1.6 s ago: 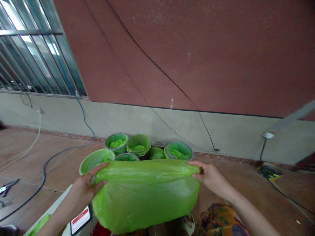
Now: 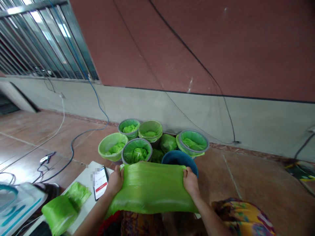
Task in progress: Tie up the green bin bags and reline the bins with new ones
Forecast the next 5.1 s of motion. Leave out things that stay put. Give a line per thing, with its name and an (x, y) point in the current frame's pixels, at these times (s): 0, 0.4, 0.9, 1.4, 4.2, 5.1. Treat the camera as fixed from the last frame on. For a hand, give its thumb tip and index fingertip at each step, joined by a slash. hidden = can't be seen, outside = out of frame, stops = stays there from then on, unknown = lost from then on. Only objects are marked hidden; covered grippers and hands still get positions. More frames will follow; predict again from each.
green bin bag: (153, 188) (150, 187) (169, 164) (182, 171) (183, 174) (185, 174)
left hand: (123, 170)/(123, 170) (130, 169)/(131, 171) (156, 142)/(153, 142) unknown
right hand: (185, 170)/(183, 172) (176, 173)/(173, 174) (187, 158)/(186, 159) (179, 162)/(181, 156) (194, 160)/(193, 154) (194, 157)/(192, 158)

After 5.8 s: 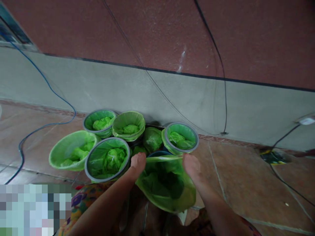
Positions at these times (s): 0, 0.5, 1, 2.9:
left hand: (142, 158)/(143, 159) (152, 159)/(150, 160) (147, 159)/(150, 159) (151, 156)/(150, 158)
right hand: (185, 159)/(183, 161) (174, 164)/(172, 160) (176, 162)/(174, 154) (173, 162)/(174, 150)

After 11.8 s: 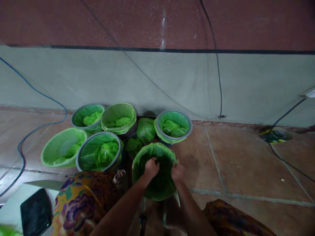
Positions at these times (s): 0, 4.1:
left hand: (157, 163)/(157, 161) (160, 146)/(158, 148)
right hand: (175, 165)/(175, 164) (164, 146)/(164, 148)

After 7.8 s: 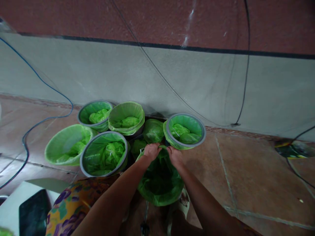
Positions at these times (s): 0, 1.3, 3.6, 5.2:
grey bin rim ring: (186, 130) (186, 130) (170, 152) (160, 172)
left hand: (161, 148)/(159, 147) (161, 150)/(162, 150) (136, 134)/(139, 138) (140, 163)/(140, 163)
right hand: (168, 149)/(168, 148) (167, 149)/(166, 146) (194, 160)/(194, 159) (185, 174)/(185, 174)

